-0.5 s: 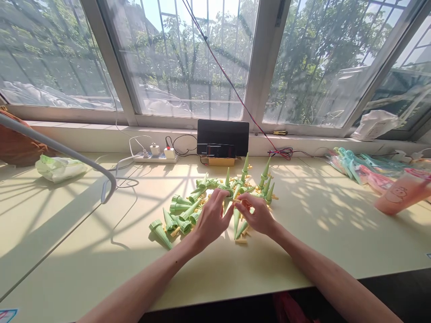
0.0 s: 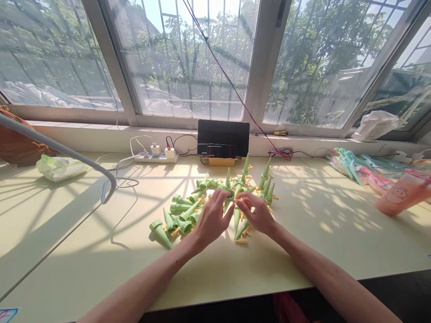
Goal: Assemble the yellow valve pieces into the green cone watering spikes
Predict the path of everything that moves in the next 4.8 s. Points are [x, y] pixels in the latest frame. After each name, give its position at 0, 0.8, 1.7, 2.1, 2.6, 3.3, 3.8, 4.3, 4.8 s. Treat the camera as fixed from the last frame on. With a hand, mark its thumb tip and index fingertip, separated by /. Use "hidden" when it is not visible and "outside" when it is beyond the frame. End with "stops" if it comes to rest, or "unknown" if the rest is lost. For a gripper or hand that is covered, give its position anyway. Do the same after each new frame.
right hand: [238, 203]/[237, 204] [238, 202]/[239, 207] [238, 203]/[241, 207] [239, 201]/[242, 210] [238, 203]/[241, 209] [236, 204]/[236, 204] [237, 204]/[239, 209] [239, 203]/[245, 213] [239, 203]/[245, 213]

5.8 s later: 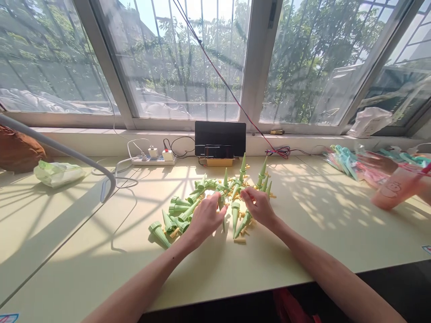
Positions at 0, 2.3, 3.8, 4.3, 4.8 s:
green cone watering spike: [222, 206] [227, 210] [227, 210] [227, 210] [230, 212]
left hand: [225, 205]/[222, 204] [191, 219]/[196, 214] [215, 208]/[217, 203] [221, 214]/[224, 211] [216, 218]/[229, 210]
right hand: [243, 191]/[244, 201] [244, 188]/[251, 201] [248, 213]/[246, 208] [249, 211]/[243, 202] [250, 207]/[247, 200]

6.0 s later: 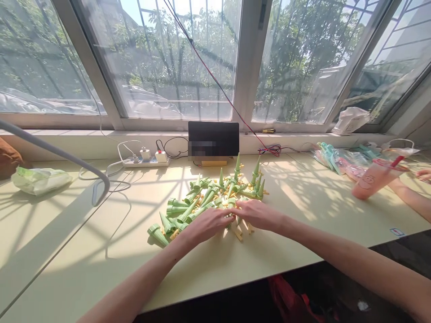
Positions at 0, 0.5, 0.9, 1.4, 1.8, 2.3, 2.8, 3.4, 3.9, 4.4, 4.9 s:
green cone watering spike: hidden hidden [222, 209] [219, 204] [199, 186] [165, 179] hidden hidden hidden hidden hidden
green cone watering spike: [232, 205] [232, 206] [229, 205] [225, 209] [205, 182] [172, 184] [170, 185] [168, 184] [168, 186] [178, 183] [178, 183]
green cone watering spike: hidden hidden [242, 208] [242, 210] [235, 196] [179, 182] [182, 185] [181, 186] [179, 185] [179, 184] [185, 186]
left hand: [226, 218]/[229, 223] [225, 215]/[232, 218] [228, 209]/[233, 208] [227, 204]/[220, 212] [211, 184]/[207, 191] [176, 175]/[175, 180] [173, 172]/[173, 177] [179, 182]/[179, 182] [176, 188]/[178, 178] [176, 191]/[176, 170] [180, 177]/[177, 171]
right hand: [244, 211]/[235, 213] [244, 209]/[241, 214] [243, 205]/[241, 207] [243, 206]/[242, 207] [235, 195]/[235, 196] [180, 178]/[181, 178] [185, 186]/[184, 184] [185, 187]/[184, 185] [184, 187]/[183, 184] [185, 187]/[183, 183] [212, 190]/[209, 191]

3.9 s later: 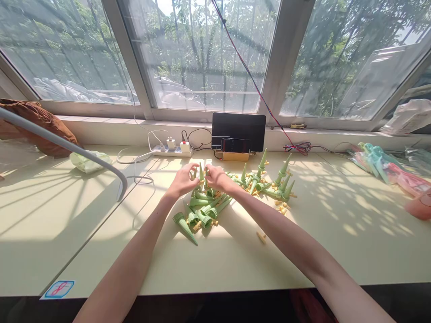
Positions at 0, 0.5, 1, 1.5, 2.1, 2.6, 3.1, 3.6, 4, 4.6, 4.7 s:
green cone watering spike: [193, 175] [202, 173] stops
green cone watering spike: hidden hidden hidden [262, 183] [262, 182] [240, 198] [246, 198] [265, 230] [251, 206] [235, 193] [235, 193]
yellow valve piece: hidden hidden hidden hidden hidden hidden hidden [257, 194] [256, 191] [244, 194] [245, 195]
left hand: [198, 178]/[200, 168] [199, 180]/[199, 160] [205, 168]/[201, 161] [243, 215]/[240, 218] [250, 212]/[250, 218] [249, 200]/[249, 202] [251, 206]/[247, 211] [266, 239]/[257, 242] [255, 212]/[250, 218] [239, 194]/[236, 195] [238, 194]/[236, 195]
right hand: [206, 177]/[205, 174] [207, 177]/[205, 174] [235, 184]/[231, 184] [261, 185]/[257, 178] [261, 188]/[263, 175] [243, 210]/[242, 191] [259, 191]/[255, 188] [256, 195]/[253, 193] [257, 193]/[255, 196] [250, 198]/[248, 199] [251, 198]/[248, 199]

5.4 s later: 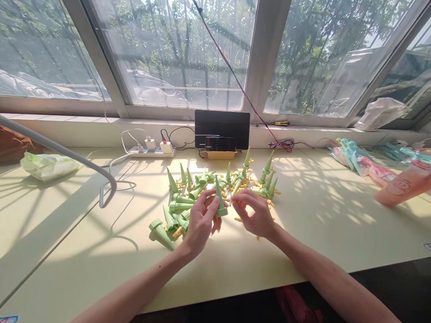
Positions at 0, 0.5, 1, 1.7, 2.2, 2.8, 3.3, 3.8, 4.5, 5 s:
left hand: [219, 198]/[220, 194] [223, 199]/[223, 202] [222, 196]/[224, 202] [221, 199]/[222, 204] [221, 203]/[223, 204] [221, 203]/[223, 204] [223, 204]/[225, 204] [223, 204]/[224, 202] [226, 206]/[229, 200] [223, 198]/[222, 203]

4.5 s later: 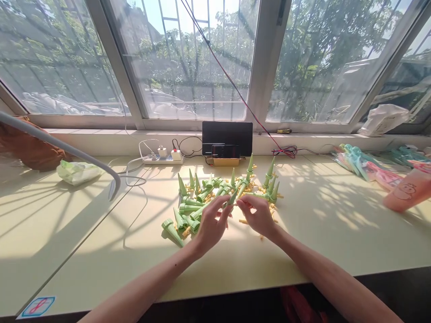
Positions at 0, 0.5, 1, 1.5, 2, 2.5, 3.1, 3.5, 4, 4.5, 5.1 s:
left hand: [231, 207]/[234, 202] [228, 199]/[228, 204] [227, 202]/[226, 207] [230, 206]/[233, 198] [232, 206]/[232, 201] [230, 207]/[234, 202] [227, 198]/[227, 204] [228, 200]/[227, 207] [231, 206]/[231, 203] [229, 205]/[233, 199] [232, 209]/[234, 204]
right hand: [239, 201]/[239, 209] [237, 204]/[232, 200] [236, 209]/[232, 208] [237, 206]/[236, 210] [239, 202]/[237, 205] [239, 202]/[239, 210] [236, 208]/[234, 203] [237, 208]/[234, 206] [238, 205]/[238, 208] [238, 205]/[238, 209] [241, 202]/[243, 212]

